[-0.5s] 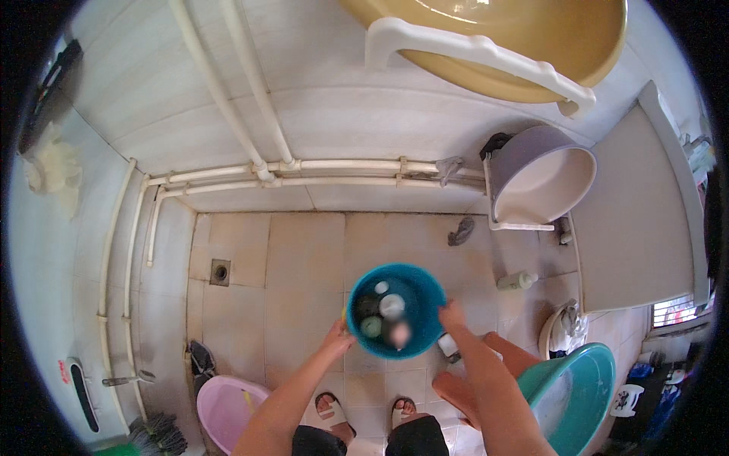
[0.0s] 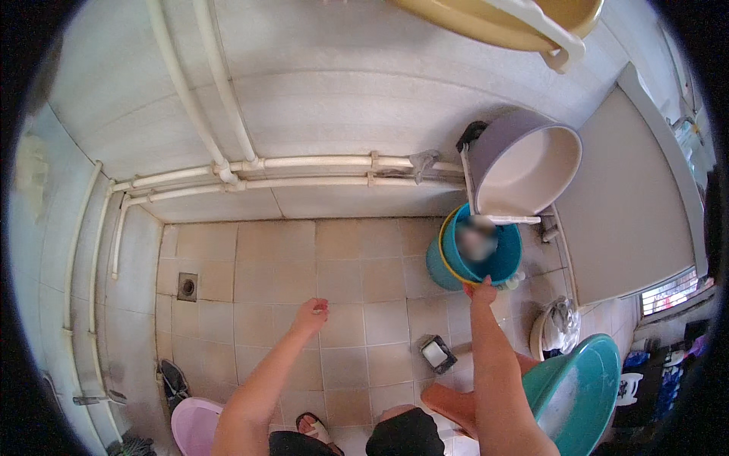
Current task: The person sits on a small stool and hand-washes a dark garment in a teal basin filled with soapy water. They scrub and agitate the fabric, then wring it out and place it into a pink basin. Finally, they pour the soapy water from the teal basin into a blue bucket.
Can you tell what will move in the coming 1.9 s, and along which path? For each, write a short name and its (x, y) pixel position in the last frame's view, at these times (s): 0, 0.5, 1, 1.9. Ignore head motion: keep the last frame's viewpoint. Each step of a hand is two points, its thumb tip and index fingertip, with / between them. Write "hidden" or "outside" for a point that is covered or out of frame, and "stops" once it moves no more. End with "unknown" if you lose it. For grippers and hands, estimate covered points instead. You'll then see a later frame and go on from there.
dark soap dish with white soap: (436, 355) (432, 350) (412, 250) (412, 250)
left hand: (326, 311)/(326, 302) (297, 312)/(289, 298) (300, 307)/(293, 293) (282, 372)/(266, 342)
right hand: (490, 274)/(477, 279) (421, 364)/(454, 344) (401, 307)/(411, 293) (368, 359)/(367, 337)

